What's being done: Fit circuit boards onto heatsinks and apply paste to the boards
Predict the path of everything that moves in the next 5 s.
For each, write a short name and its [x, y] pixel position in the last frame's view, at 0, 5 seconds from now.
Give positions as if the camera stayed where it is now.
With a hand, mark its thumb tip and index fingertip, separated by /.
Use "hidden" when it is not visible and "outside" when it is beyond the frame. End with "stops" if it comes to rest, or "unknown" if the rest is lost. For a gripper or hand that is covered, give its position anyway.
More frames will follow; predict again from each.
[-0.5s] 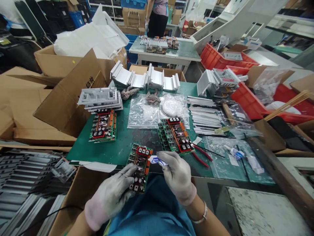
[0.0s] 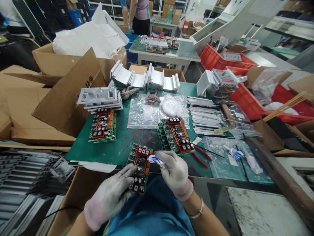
green circuit board with orange connectors: [139, 168] [171, 178]
white and blue paste tube: [156, 160] [231, 153]
thin black stick tool: [243, 165] [209, 170]
left hand: [130, 186]/[135, 182] [155, 202]/[159, 196]
right hand: [165, 159]/[154, 155] [190, 163]/[186, 162]

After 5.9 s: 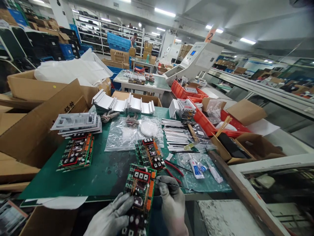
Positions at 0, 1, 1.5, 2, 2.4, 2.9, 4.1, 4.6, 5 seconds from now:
green circuit board with orange connectors: [138, 200] [77, 153] [77, 150] [76, 148] stops
green circuit board with orange connectors: [151, 154] [151, 154] [151, 154] [151, 154] [152, 154] [120, 182] [116, 184] [118, 182] [121, 183]
white and blue paste tube: [197, 168] [197, 168] [197, 168] [197, 168] [197, 168] [196, 166] [143, 225] [205, 172] [202, 175]
thin black stick tool: [177, 187] [195, 184] [203, 183] [217, 173] [208, 163] stops
left hand: outside/[132, 222] [64, 174]/[63, 167] unknown

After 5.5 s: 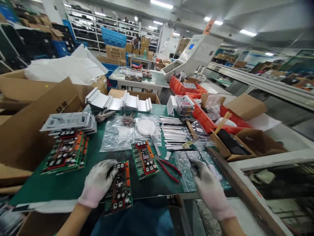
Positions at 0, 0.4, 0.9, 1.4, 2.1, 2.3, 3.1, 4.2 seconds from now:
green circuit board with orange connectors: [119, 187] [118, 216] [111, 231] [110, 233] [110, 233] [110, 232] [110, 234] [108, 232]
thin black stick tool: [195, 168] [164, 196] [150, 204] [150, 202] [148, 204] [148, 202] [145, 204] [141, 212]
left hand: [116, 168]/[117, 164] [113, 189]/[118, 182] [113, 205]/[118, 197] [112, 208]/[117, 199] [113, 207]/[119, 200] [112, 206]/[117, 199] [113, 207]/[117, 201] [110, 200]/[114, 193]
right hand: [192, 169]/[188, 165] [153, 196]/[158, 197] [147, 201]/[148, 203] [145, 200]/[145, 203] [142, 202]/[143, 208] [145, 201]/[144, 204] [141, 203]/[143, 208] [140, 211]/[142, 215]

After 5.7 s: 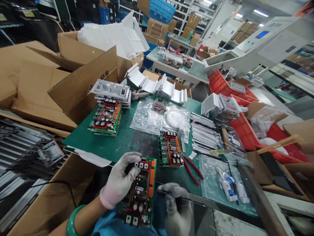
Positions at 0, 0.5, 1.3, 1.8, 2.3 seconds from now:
thin black stick tool: [182, 198] [177, 192] [183, 188] [181, 185] [181, 185]
left hand: [139, 167]/[140, 163] [142, 168]/[142, 165] [141, 173]/[142, 167] [142, 173]/[144, 169] [142, 173]/[144, 170]
right hand: [173, 194]/[172, 198] [165, 190]/[166, 195] [173, 183]/[173, 187] [167, 180]/[168, 183] [165, 179]/[166, 184]

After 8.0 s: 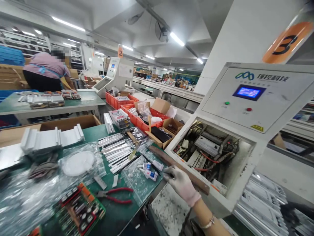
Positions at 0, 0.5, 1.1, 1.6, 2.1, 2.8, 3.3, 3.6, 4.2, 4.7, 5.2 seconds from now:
green circuit board with orange connectors: [80, 211] outside outside outside outside outside outside outside outside outside outside
white and blue paste tube: [149, 173] [154, 180] [106, 229] outside outside outside outside outside outside outside outside
right hand: [166, 174]/[162, 174] [153, 184]/[155, 180] [111, 231]/[117, 215] outside outside outside outside outside outside outside outside

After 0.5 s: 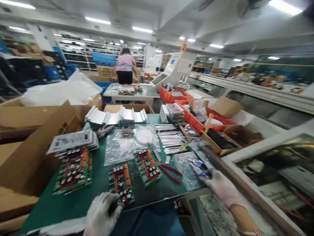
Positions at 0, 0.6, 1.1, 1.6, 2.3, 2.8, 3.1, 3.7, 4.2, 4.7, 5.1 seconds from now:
green circuit board with orange connectors: [121, 186] [118, 204] [126, 229] [127, 232] [125, 217] [124, 210] [124, 212] [124, 212] [124, 210] [123, 208] [121, 205]
white and blue paste tube: [199, 170] [164, 179] [148, 200] [144, 206] [146, 189] [131, 193] [130, 195] [127, 198] [139, 197] [133, 200] [147, 197]
left hand: [117, 202]/[114, 199] [116, 182]/[117, 179] [120, 220]/[125, 211] [120, 217]/[127, 213] [117, 199]/[118, 193] [124, 209]/[121, 191] [127, 214]/[122, 195] [126, 211]/[119, 196] [128, 228]/[123, 195] outside/[123, 203] [122, 228]/[123, 203]
right hand: [197, 174]/[198, 172] [168, 182]/[169, 177] [158, 207]/[152, 197] [154, 214]/[147, 207] [150, 194]/[149, 187] [136, 195]/[133, 189] [136, 198]/[133, 192] [132, 199]/[129, 196] [146, 197]/[142, 192] [140, 201]/[136, 198] [154, 195]/[150, 191]

